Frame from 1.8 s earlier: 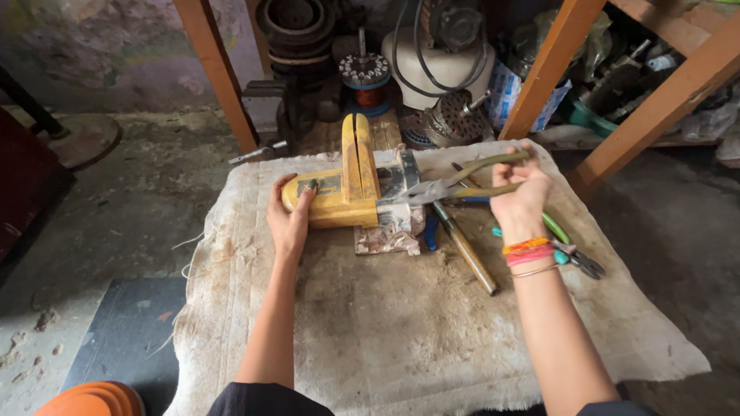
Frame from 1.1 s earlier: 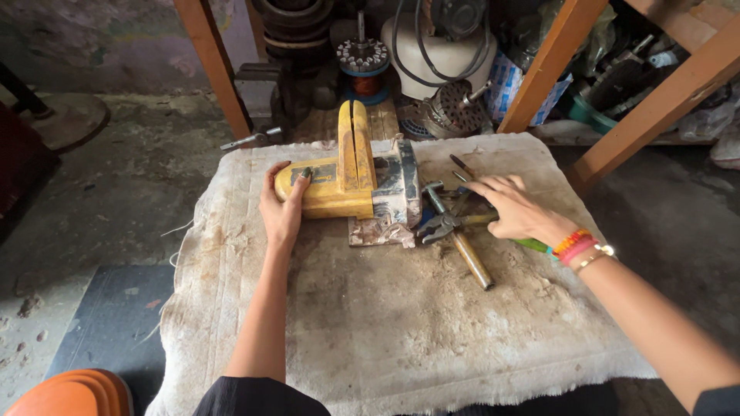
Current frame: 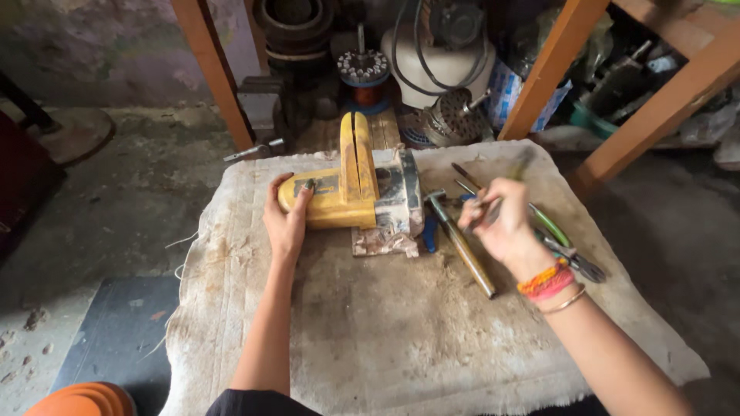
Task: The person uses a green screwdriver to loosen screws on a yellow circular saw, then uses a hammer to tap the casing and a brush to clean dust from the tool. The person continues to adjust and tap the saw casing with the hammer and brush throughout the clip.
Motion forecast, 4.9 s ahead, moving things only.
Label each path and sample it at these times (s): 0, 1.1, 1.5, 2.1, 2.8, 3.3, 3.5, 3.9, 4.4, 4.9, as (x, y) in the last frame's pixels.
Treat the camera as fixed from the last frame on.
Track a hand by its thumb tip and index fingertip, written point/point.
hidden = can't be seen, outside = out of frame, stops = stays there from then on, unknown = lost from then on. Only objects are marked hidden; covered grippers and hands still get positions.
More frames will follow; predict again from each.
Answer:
pliers with olive-yellow handles: (504, 187) (473, 197) (469, 200) (470, 205) (448, 221) (464, 208) (453, 223) (468, 202) (466, 205) (457, 211)
right hand: (488, 195)/(484, 202) (460, 216)/(452, 220) (461, 220)/(453, 221) (463, 225)/(454, 226) (453, 233)/(444, 235) (454, 233)/(449, 234) (448, 238)/(438, 243) (454, 228)/(449, 227) (467, 236)/(484, 219) (450, 255)/(467, 242)

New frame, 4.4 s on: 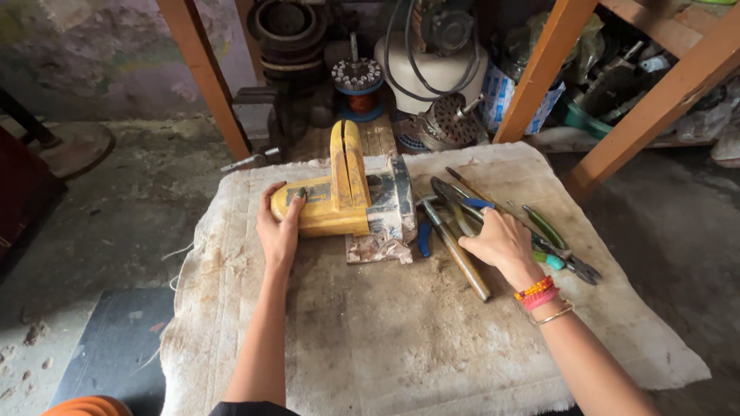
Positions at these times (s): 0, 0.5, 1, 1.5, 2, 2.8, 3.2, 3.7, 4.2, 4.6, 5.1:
small hammer with brown handle: (453, 246) (443, 240) (487, 189) (469, 214) (470, 203) (444, 156) (430, 165) (435, 158) (414, 138) (402, 149) (419, 200)
right hand: (464, 239)/(480, 222) (447, 259)/(463, 245) (487, 211)/(493, 206) (461, 244)/(465, 220) (454, 232)/(471, 197) (465, 184)/(453, 150) (460, 186)/(446, 156) (462, 188)/(455, 159) (451, 183)/(451, 149) (444, 178)/(437, 146) (435, 237)/(441, 203)

